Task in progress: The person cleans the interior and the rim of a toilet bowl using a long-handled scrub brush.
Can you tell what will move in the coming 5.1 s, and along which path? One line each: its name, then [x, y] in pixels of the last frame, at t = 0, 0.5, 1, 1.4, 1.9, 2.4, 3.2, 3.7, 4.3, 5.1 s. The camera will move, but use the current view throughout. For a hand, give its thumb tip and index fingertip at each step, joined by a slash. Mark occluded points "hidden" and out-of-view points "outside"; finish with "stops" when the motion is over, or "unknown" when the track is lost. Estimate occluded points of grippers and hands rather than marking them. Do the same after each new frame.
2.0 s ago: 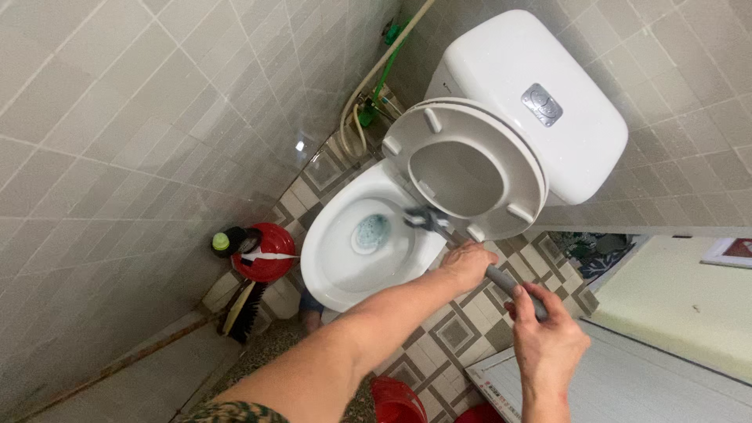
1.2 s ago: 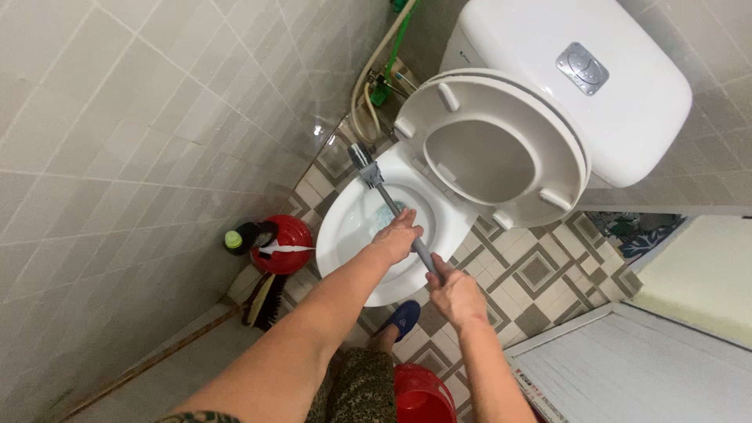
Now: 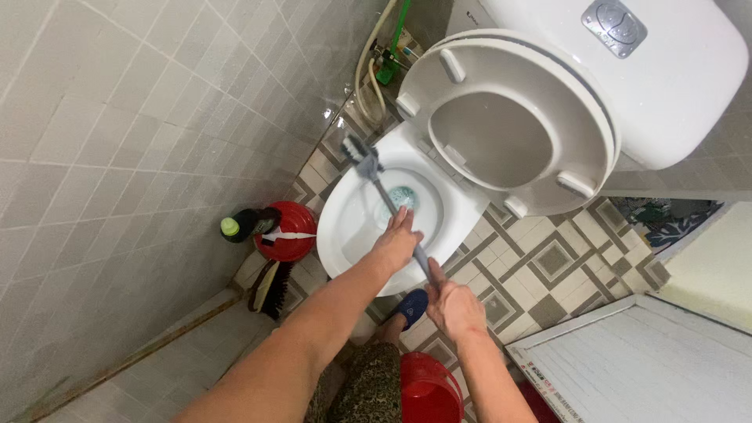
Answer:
gray long-handled toilet brush: [388, 202] [426, 172] [424, 189] [419, 182] [444, 210] [453, 209] [458, 234] [469, 220] [489, 221] [505, 252]
left hand: [409, 244]/[417, 241] [449, 219]/[450, 218] [451, 236]/[457, 230] [448, 228]/[454, 227] [473, 263]/[483, 258] [481, 263]/[494, 257] [484, 278]/[497, 271] [504, 249]/[510, 229] [535, 264]/[536, 251] [541, 283]/[546, 268]
right hand: [429, 288]/[433, 258] [454, 265]/[463, 241] [467, 285]/[473, 255] [460, 275]/[464, 244] [494, 309]/[499, 277] [509, 315]/[515, 280] [517, 330]/[521, 297] [558, 277]/[530, 245] [584, 312]/[566, 272] [612, 312]/[583, 286]

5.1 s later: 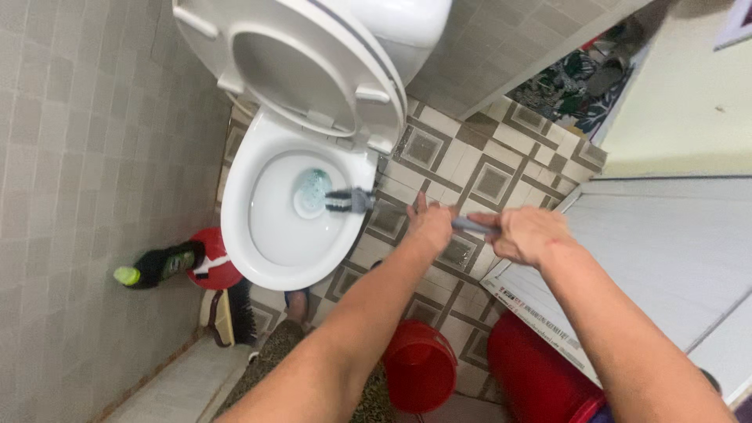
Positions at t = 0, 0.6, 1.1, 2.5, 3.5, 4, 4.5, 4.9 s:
gray long-handled toilet brush: [402, 210] [388, 239] [335, 163] [276, 195] [248, 198] [243, 228] [293, 275] [281, 269]
left hand: [454, 230]/[457, 214] [445, 262]/[440, 247] [380, 194]/[380, 173] [330, 222]/[343, 202] [296, 179]/[283, 175] [295, 218]/[293, 208] [335, 240]/[329, 231] [318, 236]/[304, 227]
right hand: [499, 241]/[474, 222] [477, 278]/[453, 241] [395, 233]/[385, 196] [339, 258]/[343, 230] [303, 212]/[285, 192] [301, 237]/[283, 220] [354, 245]/[325, 238] [314, 254]/[328, 245]

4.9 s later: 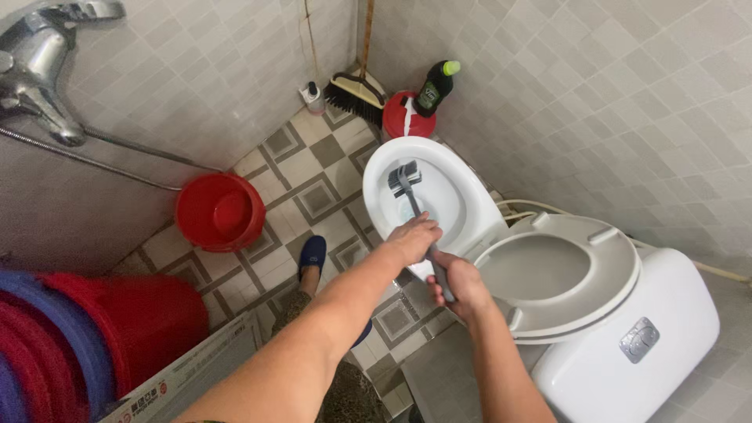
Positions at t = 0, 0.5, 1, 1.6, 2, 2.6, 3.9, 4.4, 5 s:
gray long-handled toilet brush: [416, 210] [409, 196] [455, 237] [442, 231] [455, 226] [441, 132] [506, 124] [535, 218] [487, 164]
left hand: [424, 246]/[435, 238] [431, 218]/[428, 218] [482, 265]/[482, 265] [483, 239]/[482, 240] [503, 247]/[501, 231] [447, 153]/[444, 146] [498, 144]/[502, 133] [518, 235]/[526, 232] [481, 200]/[494, 194]
right hand: [435, 255]/[426, 260] [444, 197]/[435, 210] [476, 227]/[479, 245] [522, 190]/[514, 204] [524, 183]/[518, 195] [449, 96]/[455, 107] [534, 72]/[530, 98] [594, 169]/[576, 189] [496, 210]/[504, 203]

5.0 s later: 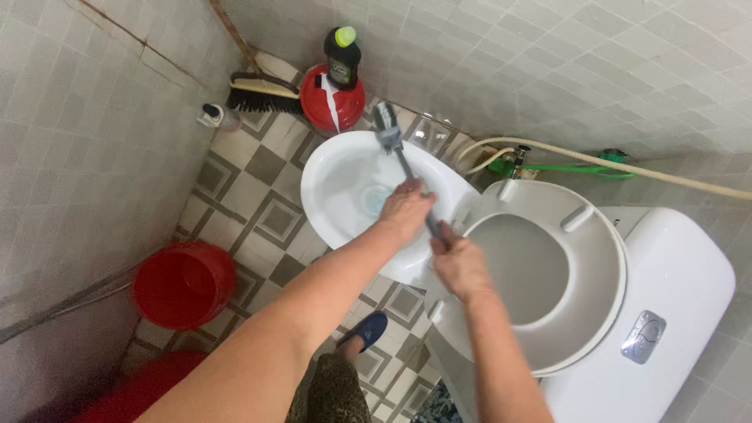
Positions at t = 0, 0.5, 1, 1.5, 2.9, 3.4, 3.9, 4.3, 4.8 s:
gray long-handled toilet brush: [408, 172] [446, 202] [317, 233] [348, 194] [313, 283] [319, 292] [363, 319] [349, 345] [349, 307]
left hand: [418, 212]/[431, 197] [435, 241]/[451, 229] [343, 258]/[355, 243] [385, 225]/[377, 204] [351, 304]/[336, 275] [344, 326]/[349, 308] [391, 354]/[395, 340] [367, 362]/[345, 339] [331, 353]/[326, 341]
right hand: [434, 238]/[442, 217] [432, 254]/[438, 245] [362, 300]/[360, 265] [382, 275]/[389, 246] [354, 364]/[363, 331] [336, 376]/[339, 357] [389, 398]/[395, 367] [348, 418]/[358, 397] [333, 319]/[337, 318]

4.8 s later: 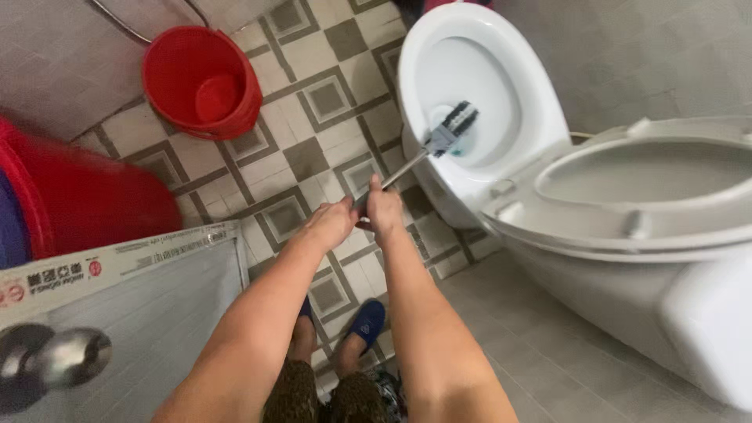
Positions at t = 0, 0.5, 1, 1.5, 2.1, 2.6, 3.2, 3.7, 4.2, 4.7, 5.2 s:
gray long-handled toilet brush: [399, 174] [442, 191] [448, 198] [478, 165] [436, 185] [450, 182] [415, 211] [417, 224] [394, 164] [392, 163] [421, 210]
left hand: [355, 209]/[351, 201] [380, 243]/[378, 231] [397, 258]/[394, 245] [422, 206]/[420, 228] [373, 231]/[377, 206] [392, 235]/[396, 209] [341, 279]/[346, 253] [351, 289]/[358, 262] [329, 239]/[332, 215] [330, 240]/[331, 218] [355, 282]/[362, 255]
right hand: [376, 177]/[372, 188] [399, 215]/[410, 215] [405, 219]/[417, 217] [449, 194]/[463, 184] [399, 184]/[412, 199] [421, 193]/[439, 201] [368, 228]/[411, 218] [377, 239]/[423, 230] [355, 192]/[397, 175] [351, 191]/[396, 174] [384, 230]/[428, 219]

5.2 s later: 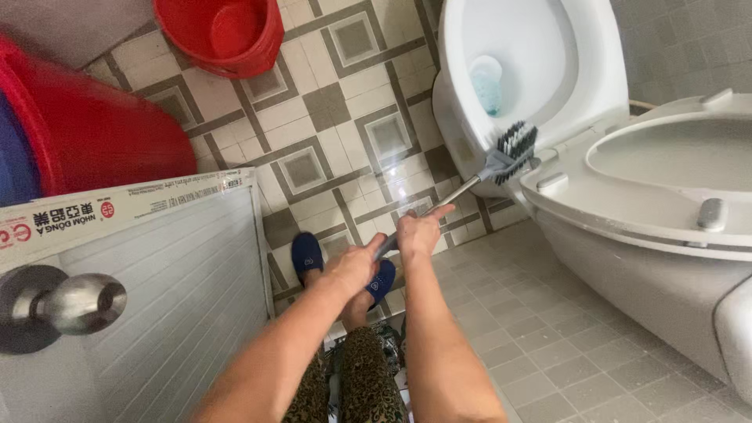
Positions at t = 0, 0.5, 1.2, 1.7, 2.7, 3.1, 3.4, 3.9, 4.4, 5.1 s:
gray long-handled toilet brush: [454, 196] [443, 156] [438, 155] [436, 144] [462, 187] [497, 208] [512, 162] [500, 87] [580, 0] [543, 135]
left hand: [373, 265]/[384, 237] [363, 232]/[373, 205] [353, 227]/[364, 200] [364, 224]/[366, 192] [432, 233]/[438, 235] [442, 270]/[479, 244] [487, 224]/[520, 198] [521, 121]/[518, 129] [565, 60]/[569, 68] [531, 163]/[551, 162]
right hand: [409, 213]/[458, 207] [401, 173]/[448, 162] [393, 168]/[445, 160] [392, 165]/[440, 152] [446, 220]/[432, 220] [476, 261]/[470, 263] [502, 217]/[487, 228] [530, 126]/[513, 150] [616, 17]/[592, 40] [543, 171]/[534, 190]

